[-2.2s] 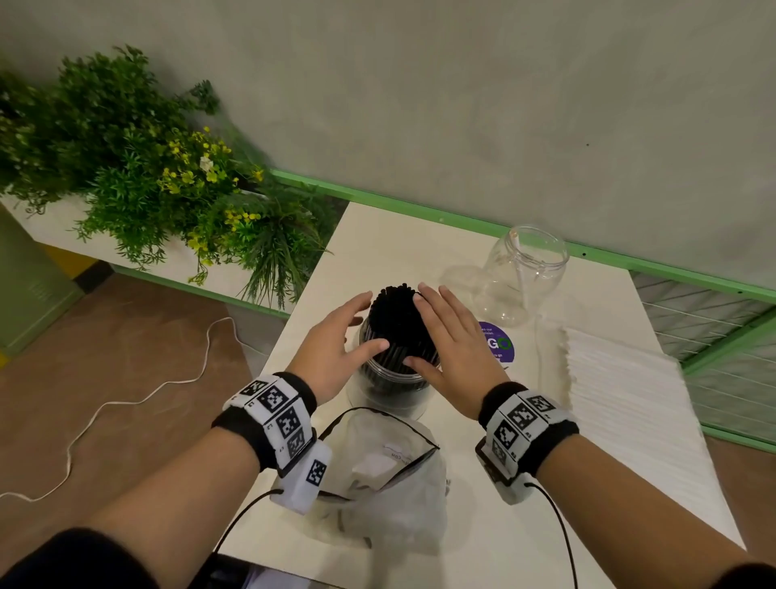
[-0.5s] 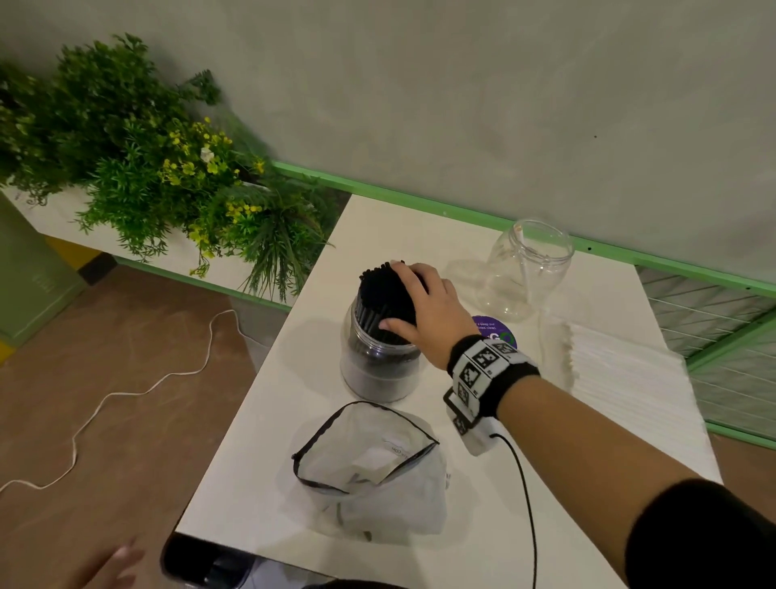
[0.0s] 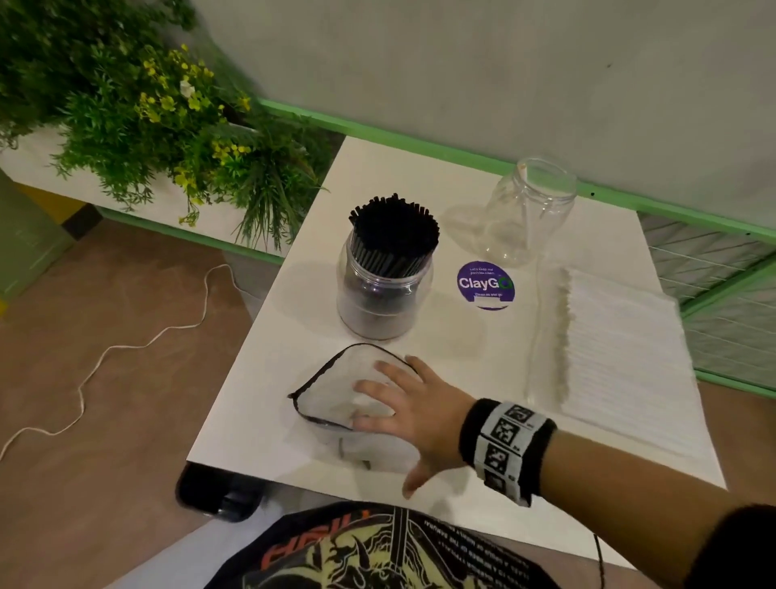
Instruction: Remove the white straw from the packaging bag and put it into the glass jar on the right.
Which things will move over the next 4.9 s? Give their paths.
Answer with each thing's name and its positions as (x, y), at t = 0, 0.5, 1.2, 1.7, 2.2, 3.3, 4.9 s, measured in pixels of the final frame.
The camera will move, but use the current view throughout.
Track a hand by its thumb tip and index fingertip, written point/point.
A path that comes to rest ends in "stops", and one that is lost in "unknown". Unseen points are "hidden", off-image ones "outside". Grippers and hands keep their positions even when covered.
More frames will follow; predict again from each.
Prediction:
clear glass jar: (527, 211) (527, 211) hidden hidden hidden (537, 298) (537, 298)
empty black-edged plastic bag: (354, 410) (371, 399) (393, 383) stops
white wrapped straw: (524, 206) (524, 206) (524, 206) hidden hidden hidden (554, 281)

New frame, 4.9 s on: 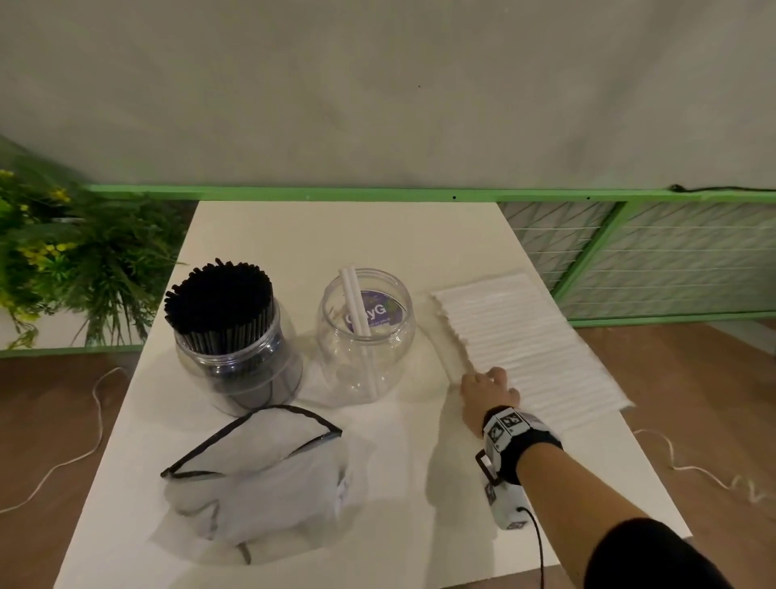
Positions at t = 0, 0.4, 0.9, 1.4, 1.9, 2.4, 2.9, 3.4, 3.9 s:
plastic bag of white straws: hidden hidden hidden (547, 410) (525, 412) (571, 375) (569, 402) (562, 367) (529, 378)

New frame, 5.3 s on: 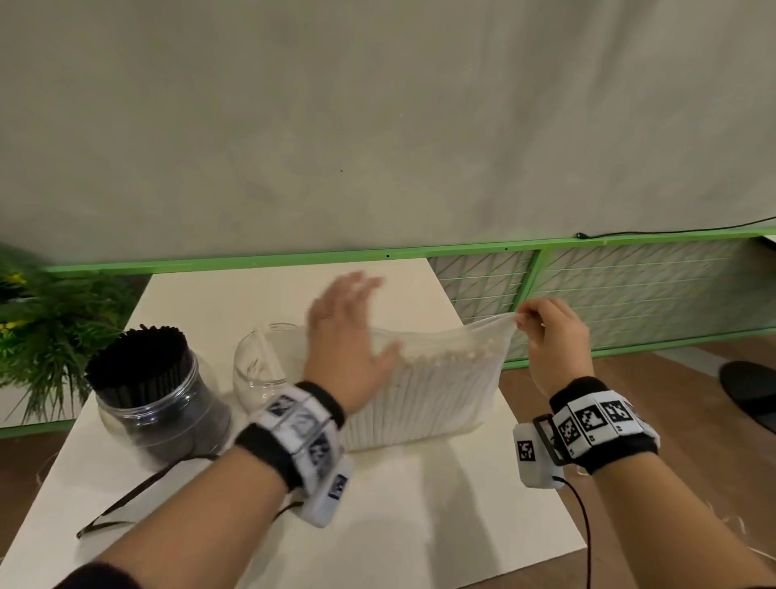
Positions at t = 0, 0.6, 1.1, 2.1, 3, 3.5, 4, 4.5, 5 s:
plastic bag of white straws: (418, 389) (434, 334) (400, 342) (392, 387) (408, 375) (409, 377) (401, 357) (398, 389) (401, 390)
left hand: (394, 337)/(375, 276) (403, 338)/(390, 311) (362, 353)/(340, 335) (353, 391)/(356, 392) (320, 345)/(339, 347) (317, 340)/(341, 337) (300, 334)/(314, 337) (306, 363)/(313, 365) (307, 373)/(315, 374)
right hand: (532, 316)/(519, 314) (527, 349)/(558, 343) (499, 325)/(480, 326) (480, 349)/(471, 342) (506, 330)/(498, 325) (506, 329)/(488, 338) (515, 323)/(500, 336) (492, 340)/(479, 347) (500, 337)/(499, 328)

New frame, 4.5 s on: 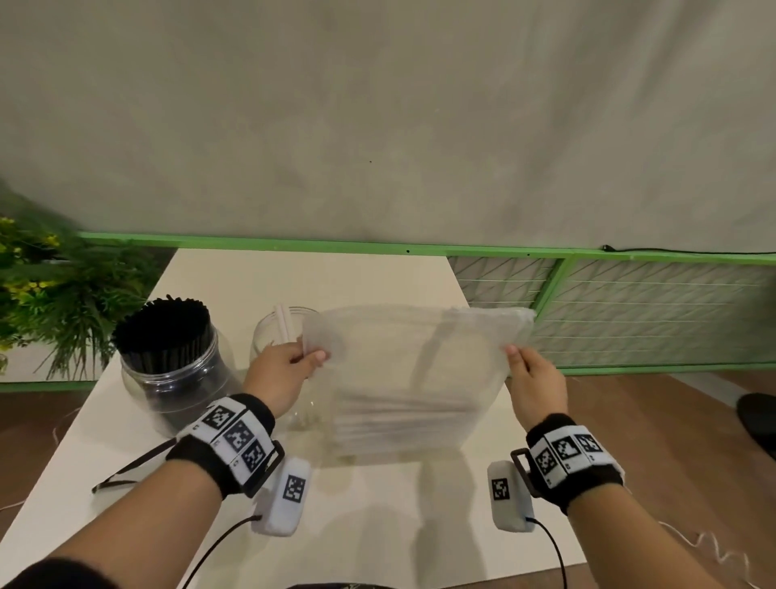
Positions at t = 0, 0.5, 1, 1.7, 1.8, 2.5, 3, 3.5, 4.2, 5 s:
plastic bag of white straws: (412, 383) (416, 384) (414, 388) (360, 383) (317, 380) (141, 422) (165, 439) (139, 469) (123, 463) (116, 462)
left hand: (324, 348)/(330, 350) (324, 358)/(332, 360) (372, 354)/(380, 357) (355, 429)/(328, 357) (316, 403)/(285, 346) (124, 443)/(116, 400) (143, 461)/(135, 421) (155, 457)/(188, 385) (110, 461)/(133, 399) (41, 475)/(40, 471)
right hand: (511, 344)/(498, 350) (521, 341)/(520, 332) (375, 416)/(395, 315) (410, 350)/(404, 345) (367, 343)/(361, 346) (173, 418)/(168, 427) (193, 447)/(196, 424) (177, 455)/(188, 432) (154, 451)/(187, 390) (148, 501)/(192, 384)

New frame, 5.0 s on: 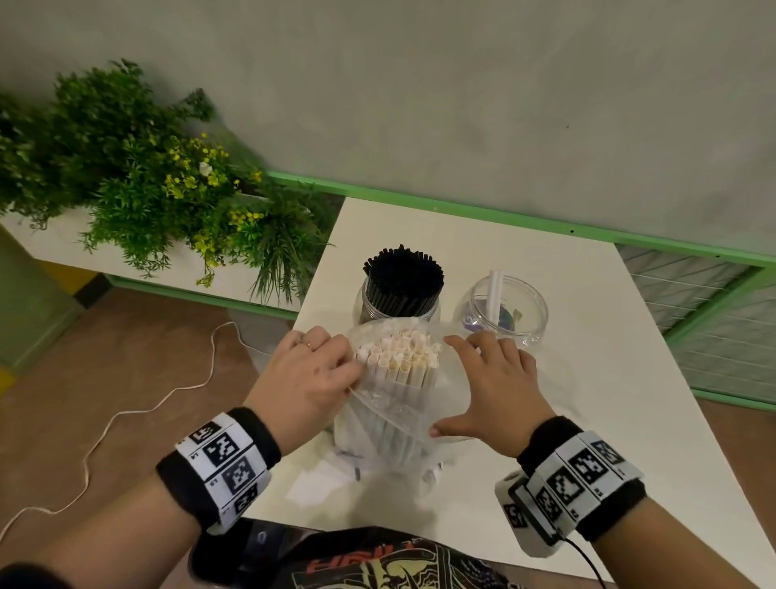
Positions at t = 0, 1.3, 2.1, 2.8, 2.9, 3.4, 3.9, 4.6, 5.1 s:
plastic bag of white straws: (398, 391) (394, 394) (387, 385) (384, 389) (384, 397) (394, 398) (404, 412) (402, 406) (406, 394)
left hand: (347, 387)/(348, 385) (351, 321)/(354, 342) (336, 375)/(332, 350) (336, 397)/(341, 402) (340, 407)/(342, 414) (422, 382)/(425, 305) (432, 392)/(433, 361) (407, 357)/(407, 315) (351, 402)/(360, 398)
right hand: (423, 432)/(446, 335) (402, 423)/(421, 342) (399, 403)/(425, 350) (418, 398)/(429, 400) (423, 415)/(431, 410) (424, 425)/(426, 410) (425, 457)/(430, 457) (396, 474)/(407, 398) (401, 443)/(416, 374)

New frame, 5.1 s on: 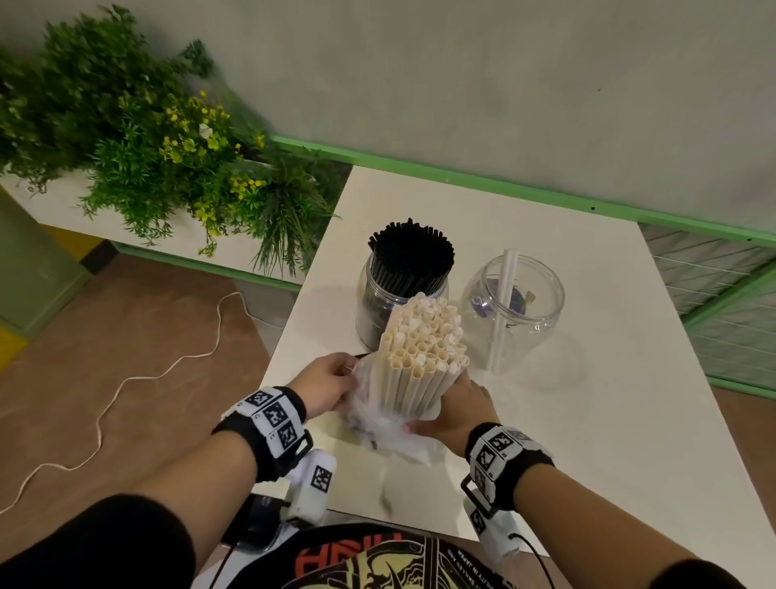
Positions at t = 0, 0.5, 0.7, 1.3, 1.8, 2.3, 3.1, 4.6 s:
plastic bag of white straws: (410, 376) (405, 389) (404, 394) (409, 398) (409, 397) (409, 390) (414, 403) (412, 404)
handful of white straws: hidden hidden hidden (446, 351) (455, 358) (450, 346) (530, 305) (534, 288)
left hand: (352, 382)/(361, 379) (461, 374)/(454, 285) (456, 381)/(455, 296) (442, 377)/(436, 321) (439, 350)/(431, 332) (429, 331)/(427, 320) (441, 342)/(432, 336) (452, 346)/(438, 336)
right hand: (403, 426)/(420, 356) (402, 429)/(422, 373) (406, 425)/(427, 367) (420, 382)/(428, 340) (438, 365)/(437, 340) (426, 344)/(431, 322) (552, 245)/(560, 229) (429, 439)/(433, 394)

